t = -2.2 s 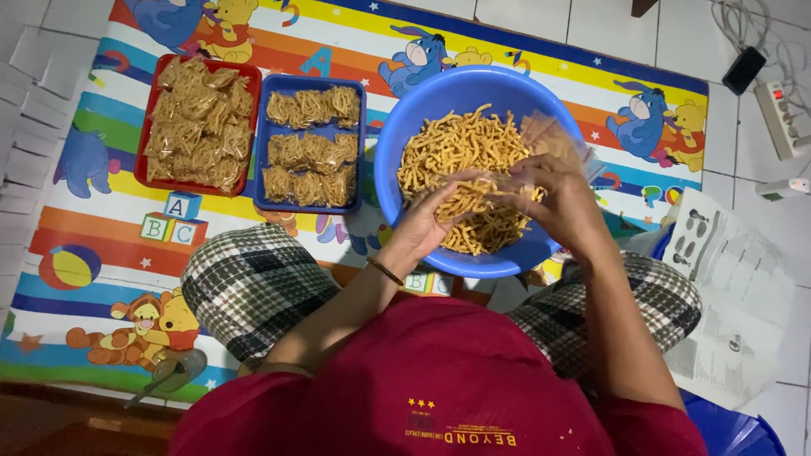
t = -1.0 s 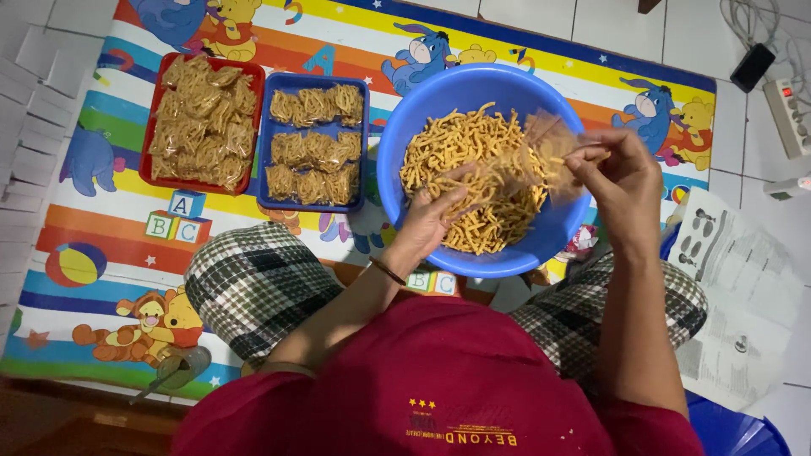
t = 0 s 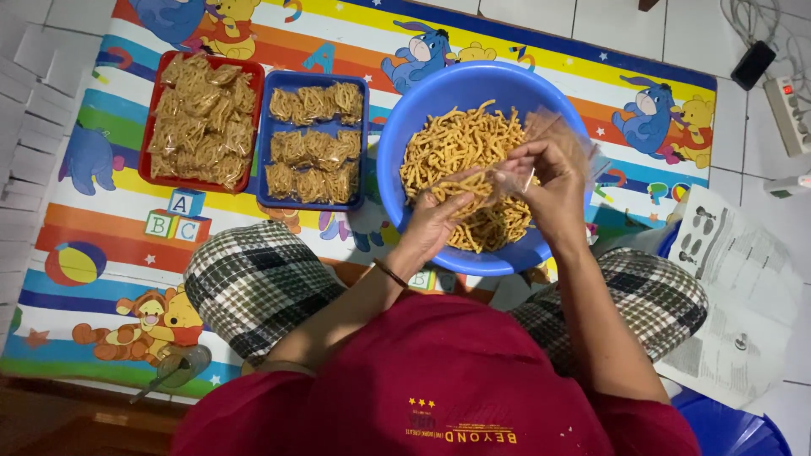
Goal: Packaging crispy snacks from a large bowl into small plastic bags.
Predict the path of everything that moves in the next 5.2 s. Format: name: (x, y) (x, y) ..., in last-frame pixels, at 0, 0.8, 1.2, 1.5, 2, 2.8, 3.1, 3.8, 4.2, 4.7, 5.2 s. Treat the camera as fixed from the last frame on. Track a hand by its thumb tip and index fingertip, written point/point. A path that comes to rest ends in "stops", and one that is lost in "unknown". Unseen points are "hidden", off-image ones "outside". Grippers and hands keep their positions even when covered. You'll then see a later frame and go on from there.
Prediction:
small clear plastic bag of snack sticks: (471, 190) (477, 171) (483, 176) (481, 190) (473, 194) (475, 198) (473, 176) (472, 184) (482, 197) (480, 200) (466, 173)
left hand: (471, 194)/(472, 169) (443, 167)/(463, 152) (458, 180)/(466, 162) (474, 205)/(477, 171) (476, 205)/(477, 174) (463, 188)/(479, 174) (450, 178)/(455, 160) (433, 158)/(469, 156) (443, 167)/(484, 171) (475, 199)/(488, 176) (454, 179)/(460, 161)
right hand: (491, 180)/(513, 156) (487, 228)/(488, 213) (556, 186)/(565, 174) (535, 170)/(545, 159) (505, 190)/(517, 174) (521, 191)/(514, 175) (539, 176)/(534, 167) (565, 175)/(572, 163) (531, 177)/(545, 154) (523, 179)/(530, 148) (531, 176)/(530, 158)

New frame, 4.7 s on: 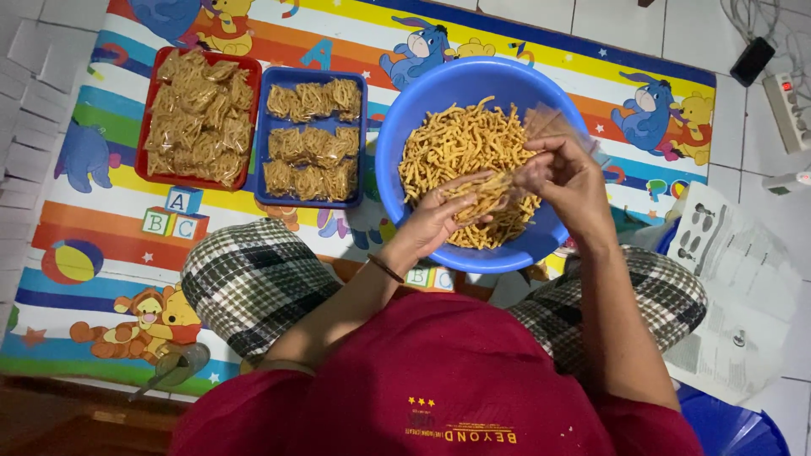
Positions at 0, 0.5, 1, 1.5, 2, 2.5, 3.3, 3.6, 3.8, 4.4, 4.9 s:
small clear plastic bag of snack sticks: (479, 196) (465, 170) (466, 164) (471, 162) (478, 189) (472, 191) (435, 145) (446, 150) (460, 164) (476, 186) (476, 196)
left hand: (474, 196)/(487, 172) (453, 175)/(459, 157) (430, 155)/(454, 148) (452, 172)/(455, 150) (474, 198)/(477, 168) (469, 195)/(473, 173) (397, 139)/(419, 132) (404, 148)/(423, 141) (420, 155)/(444, 149) (438, 165)/(467, 163) (456, 177)/(479, 169)
right hand: (523, 175)/(529, 143) (530, 172)/(529, 154) (472, 244)/(482, 233) (533, 213)/(527, 205) (529, 176)/(529, 172) (491, 182)/(496, 166) (482, 179)/(480, 172) (505, 219)/(499, 211) (499, 237)/(494, 223) (550, 163)/(564, 149) (513, 185)/(520, 174)

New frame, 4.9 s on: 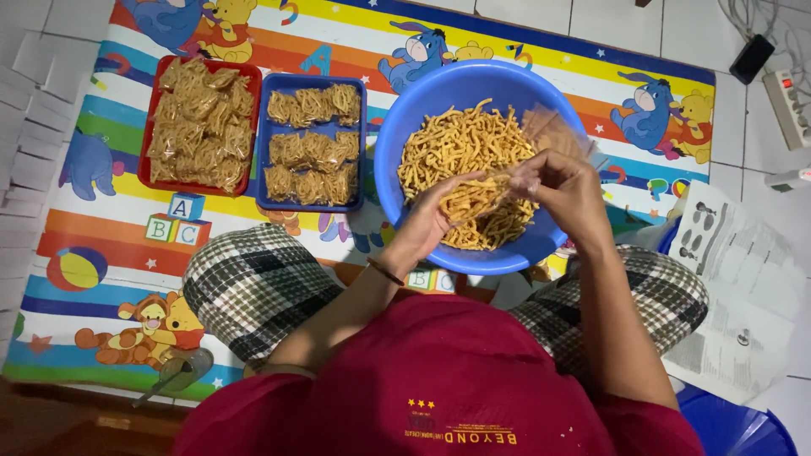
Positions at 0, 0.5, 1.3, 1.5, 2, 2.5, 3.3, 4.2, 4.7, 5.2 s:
small clear plastic bag of snack sticks: (474, 198) (471, 204) (465, 167) (472, 169) (471, 171) (480, 171) (461, 172) (458, 162) (464, 166) (467, 170)
left hand: (454, 179)/(477, 171) (460, 193)/(472, 177) (449, 183)/(451, 157) (451, 186)/(452, 161) (439, 179)/(450, 169) (447, 182)/(455, 164) (454, 183)/(448, 159) (447, 182)/(440, 161) (460, 183)/(452, 158) (463, 188)/(457, 162)
right hand: (510, 186)/(517, 175) (502, 220)/(493, 198) (518, 194)/(520, 187) (511, 193)/(502, 189) (534, 171)/(533, 158) (528, 156)/(544, 144) (495, 153)/(502, 127) (486, 183)/(488, 170) (537, 137)/(540, 120) (511, 149)/(518, 141)

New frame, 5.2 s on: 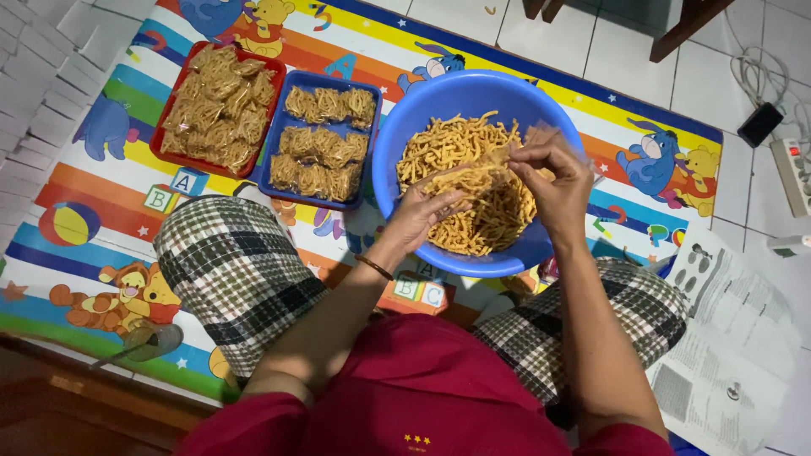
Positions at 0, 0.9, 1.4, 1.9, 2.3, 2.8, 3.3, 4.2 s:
small clear plastic bag of snack sticks: (466, 181) (466, 182) (460, 189) (450, 162) (453, 164) (462, 175) (463, 188) (459, 162)
left hand: (459, 197)/(458, 173) (460, 198)/(458, 173) (453, 181)/(463, 158) (440, 174)/(441, 147) (417, 161)/(436, 157) (453, 192)/(448, 168) (457, 202)/(453, 179) (432, 166)/(446, 154)
right hand: (510, 163)/(518, 156) (513, 157)/(527, 149) (496, 166)/(488, 144) (510, 165)/(508, 160) (463, 205)/(460, 205) (532, 158)/(541, 150) (484, 171)/(490, 161) (479, 207)/(488, 188)

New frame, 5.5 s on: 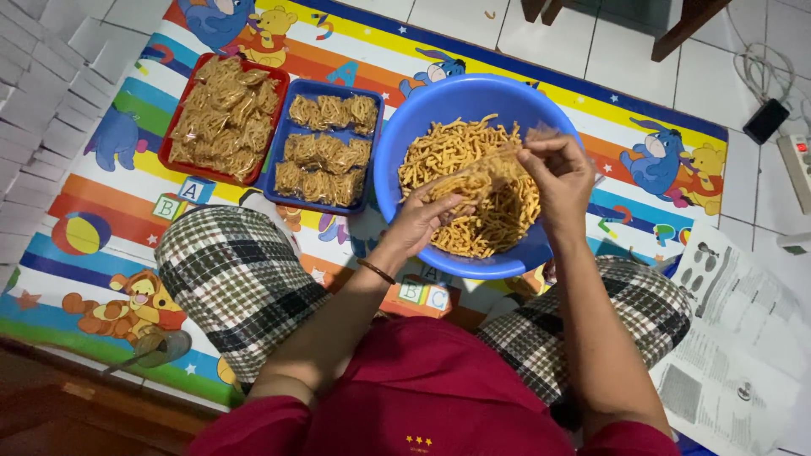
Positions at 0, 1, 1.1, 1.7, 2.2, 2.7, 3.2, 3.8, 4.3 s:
small clear plastic bag of snack sticks: (469, 184) (457, 189) (455, 191) (431, 174) (437, 180) (465, 221) (468, 224) (463, 223) (454, 212)
left hand: (458, 200)/(457, 177) (454, 198)/(455, 179) (458, 198)/(457, 177) (441, 182)/(447, 170) (435, 182)/(446, 172) (454, 198)/(489, 206) (470, 240)/(482, 219) (471, 227)/(480, 212) (462, 214)/(467, 199)
right hand: (515, 157)/(531, 153) (489, 170)/(474, 159) (484, 177)/(475, 162) (490, 191)/(489, 186) (506, 206)/(505, 194) (525, 164)/(541, 143) (511, 168)/(494, 135) (490, 196)/(469, 164) (479, 188)/(465, 169)

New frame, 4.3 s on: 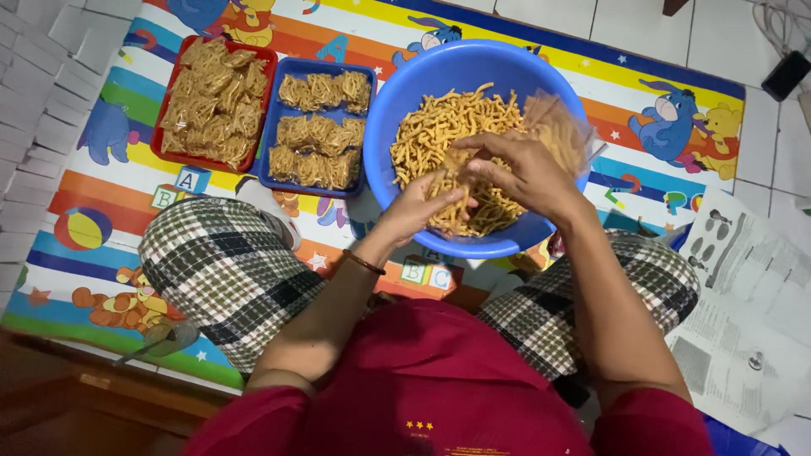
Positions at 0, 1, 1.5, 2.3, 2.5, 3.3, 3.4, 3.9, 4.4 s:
small clear plastic bag of snack sticks: (450, 194) (429, 158) (453, 192) (454, 201) (451, 199) (418, 161) (421, 163) (444, 172) (464, 195)
left hand: (459, 195)/(464, 179) (432, 169)/(435, 146) (444, 165)/(462, 159) (446, 168)/(460, 162) (447, 158)/(461, 157) (430, 169)/(427, 151) (430, 170)/(429, 154) (450, 196)/(449, 173) (470, 224)/(468, 186)
right hand: (473, 168)/(459, 148) (497, 171)/(498, 160) (526, 121)/(538, 111) (467, 181)/(465, 171) (475, 159)/(468, 178) (496, 176)/(491, 163) (495, 174)/(487, 164) (508, 147)/(518, 134) (487, 160)/(501, 146)

